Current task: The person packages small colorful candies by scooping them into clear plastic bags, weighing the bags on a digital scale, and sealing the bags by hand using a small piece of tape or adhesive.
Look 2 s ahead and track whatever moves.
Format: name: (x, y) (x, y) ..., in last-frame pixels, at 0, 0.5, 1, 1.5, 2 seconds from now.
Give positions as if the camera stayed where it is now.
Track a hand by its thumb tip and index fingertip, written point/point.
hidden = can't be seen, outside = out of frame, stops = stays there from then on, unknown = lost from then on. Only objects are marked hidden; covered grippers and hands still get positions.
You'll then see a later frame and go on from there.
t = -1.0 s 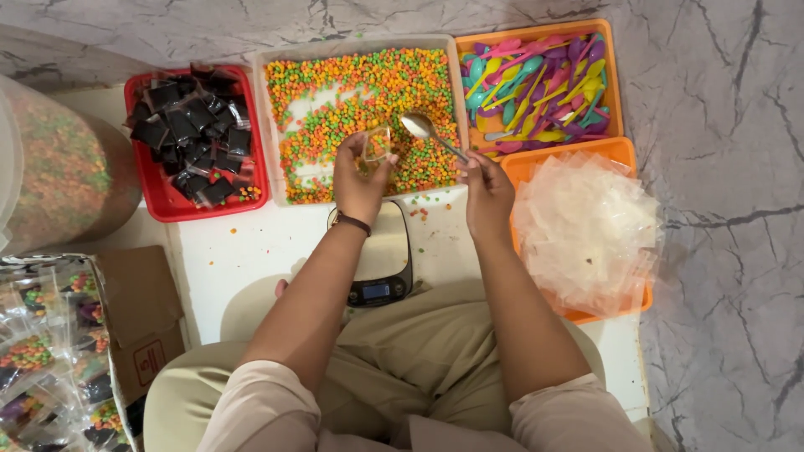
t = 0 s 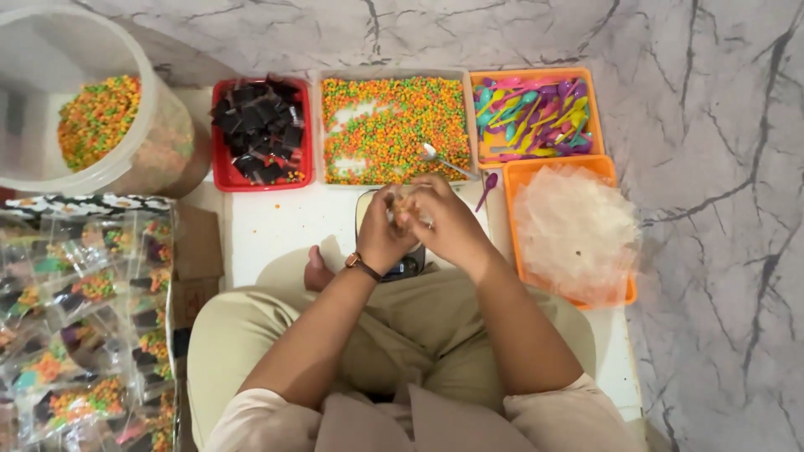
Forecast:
small clear plastic bag of colorful candies: (401, 207) (406, 226) (396, 226) (396, 226) (391, 216)
left hand: (423, 229)/(397, 187) (309, 228)/(294, 211) (328, 232)/(327, 228) (331, 231)/(331, 228) (365, 262)/(334, 207)
right hand: (404, 219)/(411, 209) (433, 214)/(447, 198) (434, 210)/(445, 206) (451, 204)/(452, 207) (410, 223)/(415, 219)

